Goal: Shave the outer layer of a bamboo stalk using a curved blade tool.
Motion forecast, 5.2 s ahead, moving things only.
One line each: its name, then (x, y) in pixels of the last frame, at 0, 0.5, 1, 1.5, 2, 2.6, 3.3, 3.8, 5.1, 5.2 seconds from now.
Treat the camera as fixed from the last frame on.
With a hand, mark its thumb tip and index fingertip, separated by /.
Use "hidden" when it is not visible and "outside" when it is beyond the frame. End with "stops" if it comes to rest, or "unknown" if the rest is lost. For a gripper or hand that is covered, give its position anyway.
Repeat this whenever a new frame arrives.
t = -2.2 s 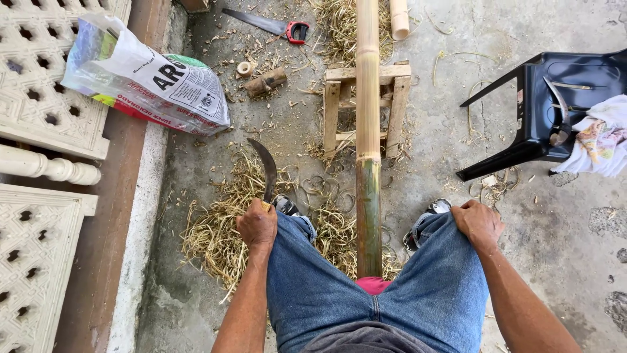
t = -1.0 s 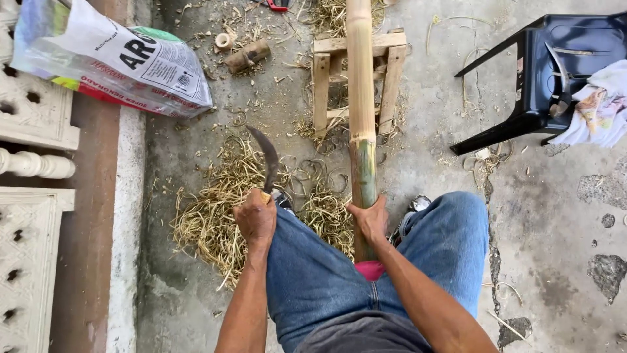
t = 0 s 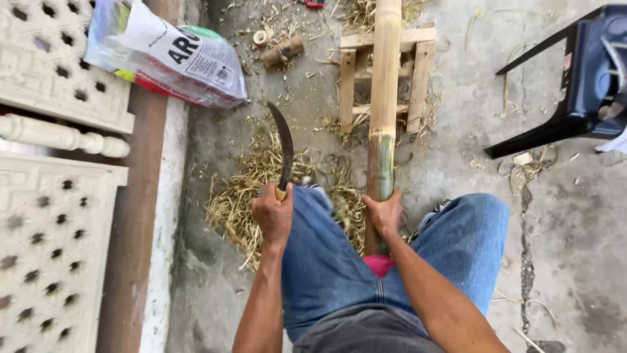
curved sickle blade with wooden handle: (287, 153) (352, 179) (342, 171) (312, 177) (308, 137) (372, 184) (373, 133) (369, 185) (374, 242) (378, 225)
left hand: (293, 191)/(284, 196) (348, 215)/(336, 216) (342, 210)/(329, 207) (320, 207)/(309, 204) (295, 177)/(300, 184) (360, 191)/(347, 198) (367, 136)/(354, 144) (361, 188)/(350, 194) (374, 237)/(360, 243) (378, 227)/(364, 228)
right hand: (365, 197)/(392, 193) (362, 199)/(392, 192) (363, 201)/(394, 193) (364, 204)/(396, 197) (358, 205)/(387, 200) (443, 173)/(444, 169) (391, 135)/(404, 138) (390, 190)/(397, 187) (398, 240)/(402, 237) (398, 240)/(403, 240)

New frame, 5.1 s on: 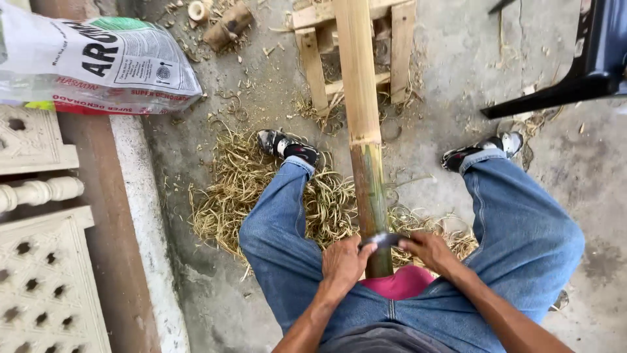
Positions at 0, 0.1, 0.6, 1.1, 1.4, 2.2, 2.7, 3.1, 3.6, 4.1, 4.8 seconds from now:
curved sickle blade with wooden handle: (376, 241) (378, 222) (369, 130) (372, 130) (373, 129) (367, 125) (370, 126) (370, 175) (369, 134) (383, 207) (369, 116)
left hand: (375, 245)/(360, 251) (377, 234)/(363, 233) (364, 143)/(350, 149) (366, 145)/(351, 152) (365, 143)/(351, 151) (362, 134)/(346, 141) (362, 137)/(346, 143) (363, 178)/(348, 183) (361, 144)/(347, 148) (378, 214)/(364, 222) (362, 129)/(350, 129)
right hand: (402, 231)/(406, 224) (402, 232)/(408, 227) (384, 128)/(392, 124) (385, 126)/(395, 120) (386, 126)/(396, 119) (383, 127)/(391, 120) (382, 128)/(391, 124) (389, 181)/(392, 181) (387, 132)/(394, 130) (404, 207)/(409, 206) (390, 118)/(400, 115)

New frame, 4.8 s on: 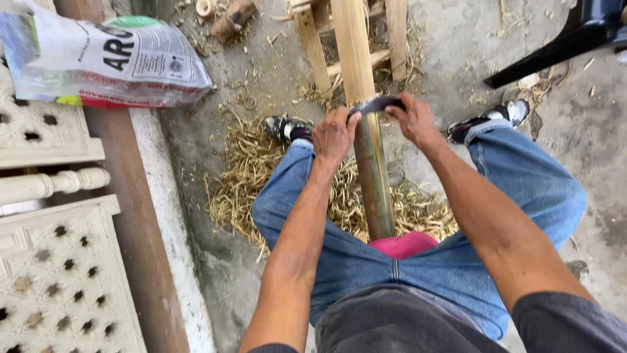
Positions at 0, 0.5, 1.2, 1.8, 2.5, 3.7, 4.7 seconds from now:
curved sickle blade with wooden handle: (366, 106) (385, 219) (366, 124) (375, 226) (367, 134) (352, 82) (361, 166)
left hand: (359, 116)/(348, 118) (377, 223)/(363, 225) (359, 131)/(346, 136) (369, 233)/(356, 235) (362, 142)/(346, 148) (347, 87)/(332, 96) (351, 172)/(339, 179)
right hand: (387, 108)/(396, 106) (404, 226)/(408, 224) (388, 125)/(397, 123) (399, 235)/(407, 239) (387, 134)/(399, 131) (374, 83)/(389, 85) (390, 167)/(394, 170)

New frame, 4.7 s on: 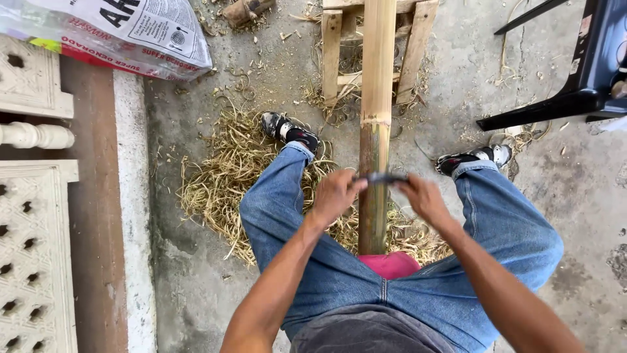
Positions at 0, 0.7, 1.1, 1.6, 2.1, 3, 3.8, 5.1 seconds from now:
curved sickle blade with wooden handle: (372, 178) (378, 125) (376, 229) (376, 92) (375, 142) (378, 105) (372, 206) (374, 146)
left hand: (366, 183)/(350, 188) (370, 127)/(352, 133) (369, 229)/(349, 228) (366, 96)/(352, 103) (366, 144)/(351, 151) (368, 108)/(354, 112) (365, 211)/(350, 209) (364, 149)/(351, 153)
right hand: (400, 184)/(401, 187) (399, 133)/(412, 132) (394, 243)/(405, 247) (399, 97)/(408, 100) (397, 146)/(409, 152) (397, 111)/(411, 110) (393, 214)/(407, 220) (392, 154)/(409, 159)

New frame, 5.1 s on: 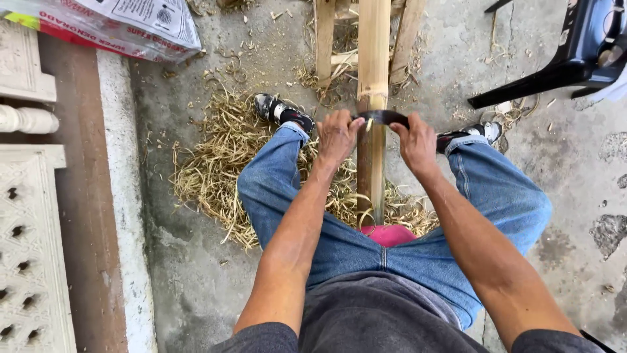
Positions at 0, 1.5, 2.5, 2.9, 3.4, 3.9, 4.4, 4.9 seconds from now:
curved sickle blade with wooden handle: (373, 116) (383, 81) (387, 138) (383, 75) (392, 158) (379, 151) (394, 87) (388, 208)
left hand: (363, 119)/(350, 125) (376, 87)/(360, 86) (376, 144)/(362, 148) (372, 82)/(356, 83) (381, 163)/(369, 160) (367, 158)/(354, 155) (384, 97)/(368, 97) (378, 209)/(366, 207)
right hand: (392, 123)/(408, 127) (404, 88)/(414, 86) (410, 144)/(417, 145) (407, 81)/(418, 77) (414, 164)/(422, 167) (403, 158)/(405, 157) (415, 95)/(423, 93) (408, 214)/(410, 214)

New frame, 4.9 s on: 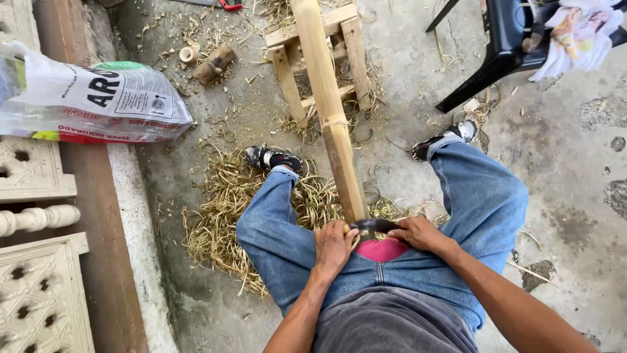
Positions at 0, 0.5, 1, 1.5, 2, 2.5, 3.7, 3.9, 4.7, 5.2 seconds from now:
curved sickle blade with wooden handle: (367, 225) (274, 142) (257, 152) (245, 152) (220, 159) (226, 158) (195, 178) (197, 183) (248, 167) (281, 124)
long partly shaved bamboo stalk: (328, 101) (341, 94) (324, 96) (315, 92) (327, 89) (329, 92) (329, 92) (329, 92) (332, 91) (323, 91)
handful of bamboo shavings: hidden hidden hidden hidden (354, 227) (353, 230) (311, 166) hidden hidden hidden
left hand: (355, 227)/(344, 228) (269, 178)/(276, 189) (253, 188)/(261, 197) (243, 187)/(250, 194) (227, 196)/(242, 202) (232, 198)/(246, 204) (214, 208)/(229, 209) (212, 207)/(227, 209) (257, 199)/(273, 203) (273, 163)/(273, 170)
right hand: (390, 226)/(394, 226) (344, 191)/(371, 180) (335, 194)/(358, 184) (330, 190)/(352, 175) (344, 205)/(375, 189) (360, 226)/(380, 228) (302, 188)/(309, 181) (301, 202)/(317, 170) (342, 209)/(370, 186) (378, 181)/(379, 177)

